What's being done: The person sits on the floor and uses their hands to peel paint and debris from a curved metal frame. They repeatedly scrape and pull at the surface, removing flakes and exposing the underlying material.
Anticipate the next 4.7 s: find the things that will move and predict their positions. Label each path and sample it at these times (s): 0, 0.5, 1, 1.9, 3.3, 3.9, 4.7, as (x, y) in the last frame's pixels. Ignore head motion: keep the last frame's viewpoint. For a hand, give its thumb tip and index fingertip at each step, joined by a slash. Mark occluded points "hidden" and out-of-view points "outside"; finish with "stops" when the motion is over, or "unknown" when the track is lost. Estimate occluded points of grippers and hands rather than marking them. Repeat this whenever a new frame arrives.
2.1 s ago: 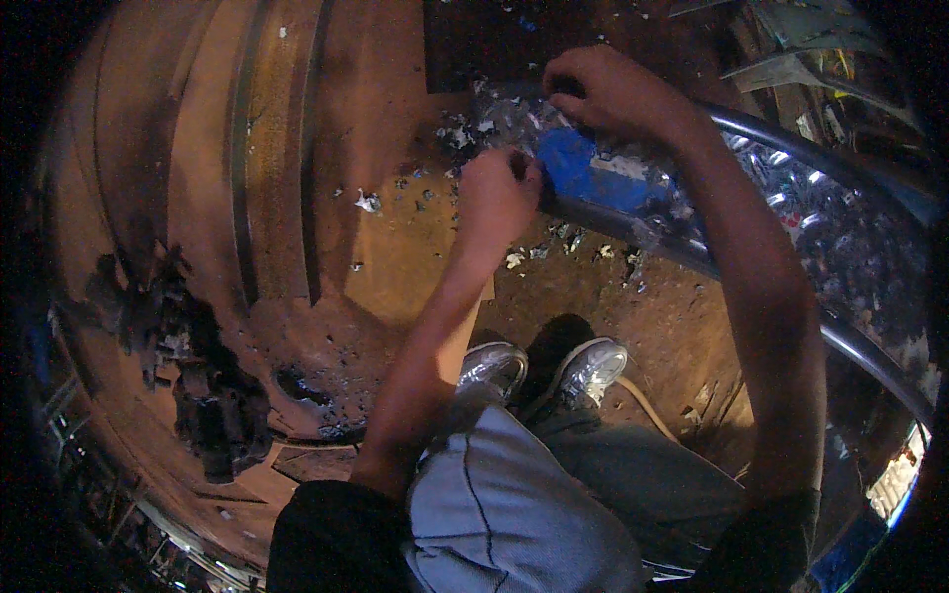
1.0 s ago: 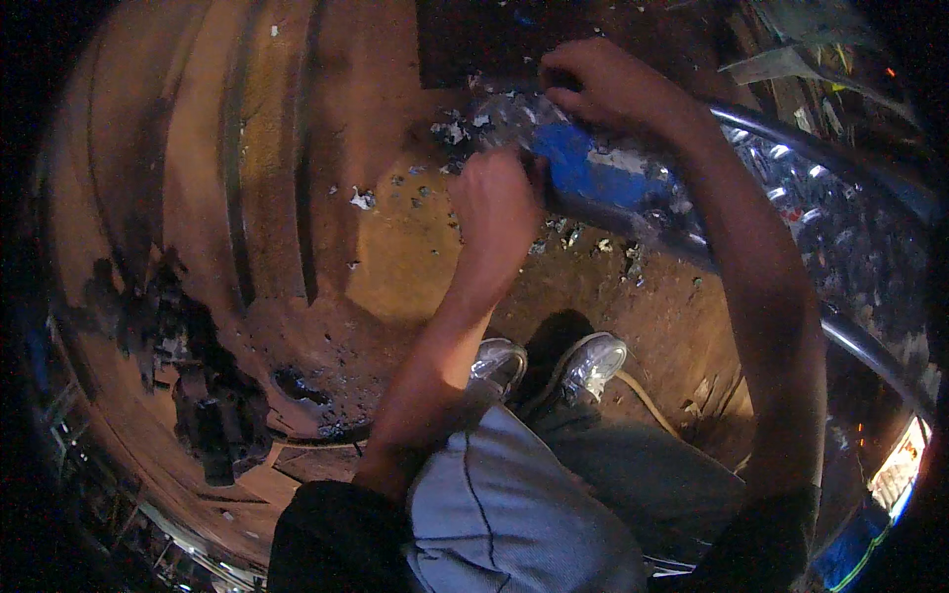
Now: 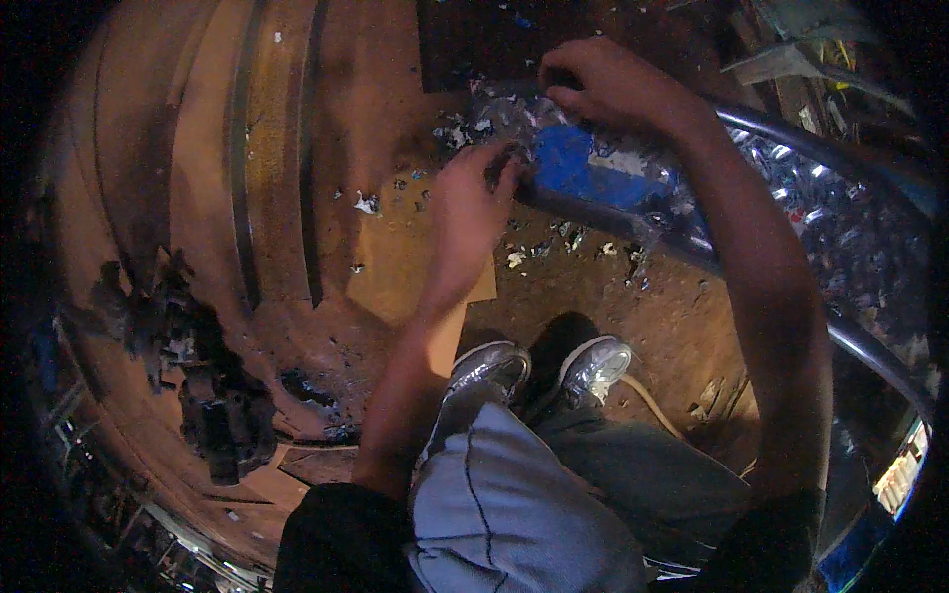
small dark scouring pad: (500, 166) (525, 164) (533, 157) (522, 161) (519, 150) (533, 101) (526, 161)
left hand: (503, 170)/(503, 145) (506, 170)/(525, 145) (517, 158)/(532, 130) (511, 164)/(531, 142) (526, 154)/(528, 128) (522, 118)/(523, 83) (519, 157)/(539, 133)

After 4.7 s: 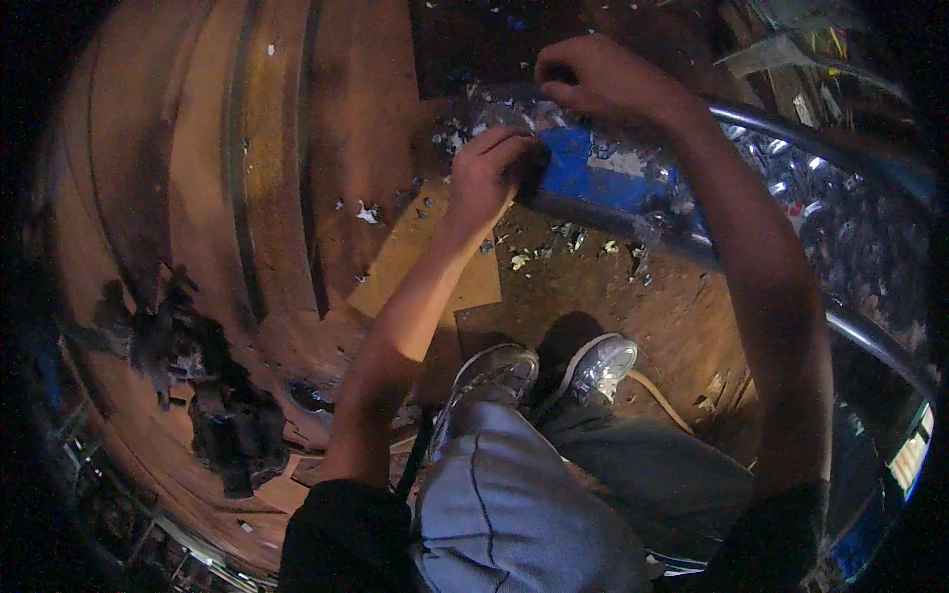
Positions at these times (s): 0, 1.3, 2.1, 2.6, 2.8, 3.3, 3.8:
small dark scouring pad: (525, 163) (527, 189) (535, 166) (493, 195) (525, 196) (507, 200) (519, 198)
left hand: (518, 159)/(537, 135) (537, 185)/(534, 168) (531, 185)/(524, 167) (506, 182)/(504, 169) (525, 197)/(525, 175) stops
right hand: (547, 90)/(546, 79) (841, 139)/(837, 117) (858, 165)/(869, 142) stops

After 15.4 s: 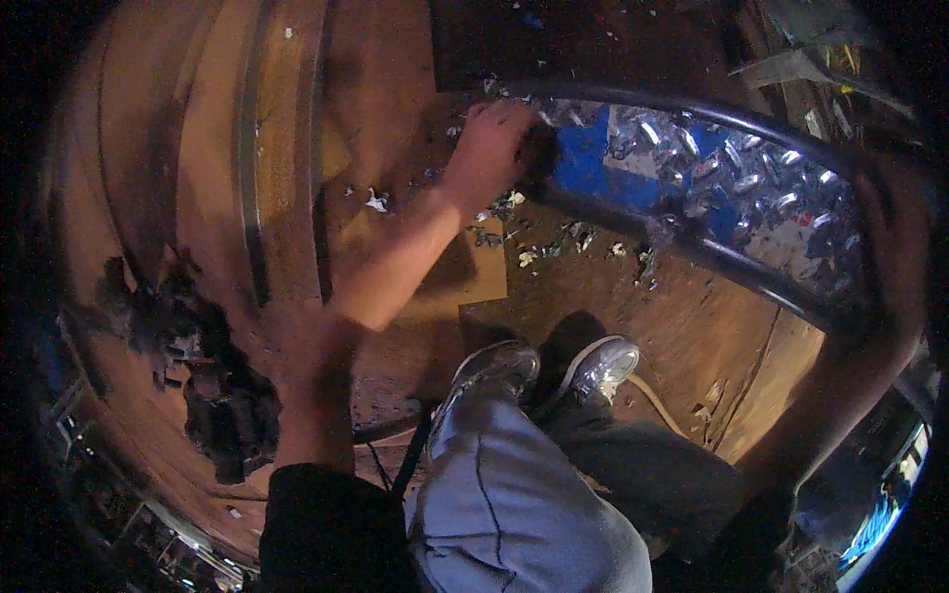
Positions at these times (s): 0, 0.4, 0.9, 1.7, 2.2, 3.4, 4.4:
small dark scouring pad: (535, 147) (528, 172) (533, 158) (537, 151) (530, 149) (524, 151) (547, 144)
left hand: (526, 142)/(533, 118) (539, 163)/(536, 152) (540, 155)/(535, 135) (541, 146)/(536, 133) (534, 150)/(531, 123) (535, 144)/(530, 137) (552, 144)/(536, 141)

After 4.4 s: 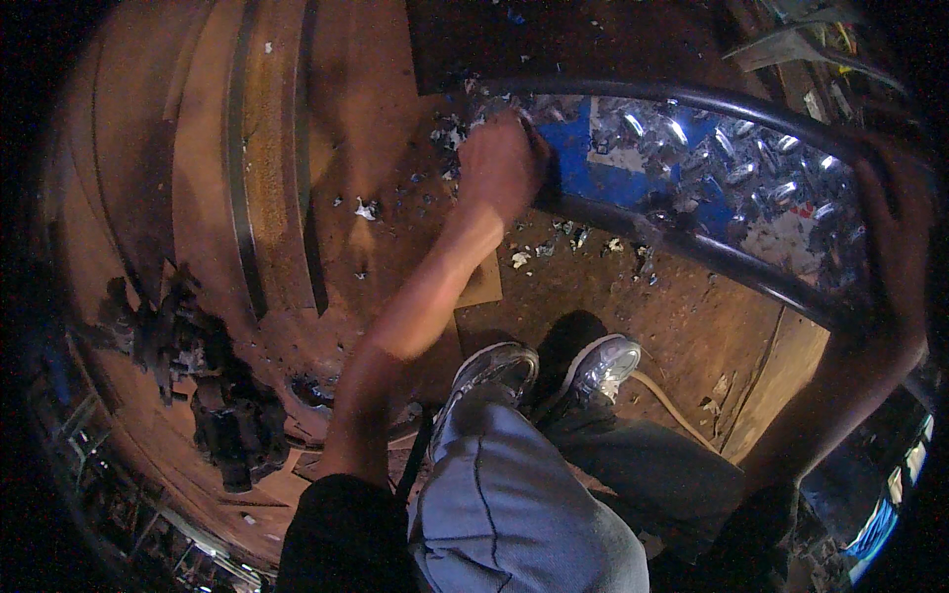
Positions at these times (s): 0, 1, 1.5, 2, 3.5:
small dark scouring pad: (532, 141) (522, 158) (528, 152) (515, 155) (518, 149)

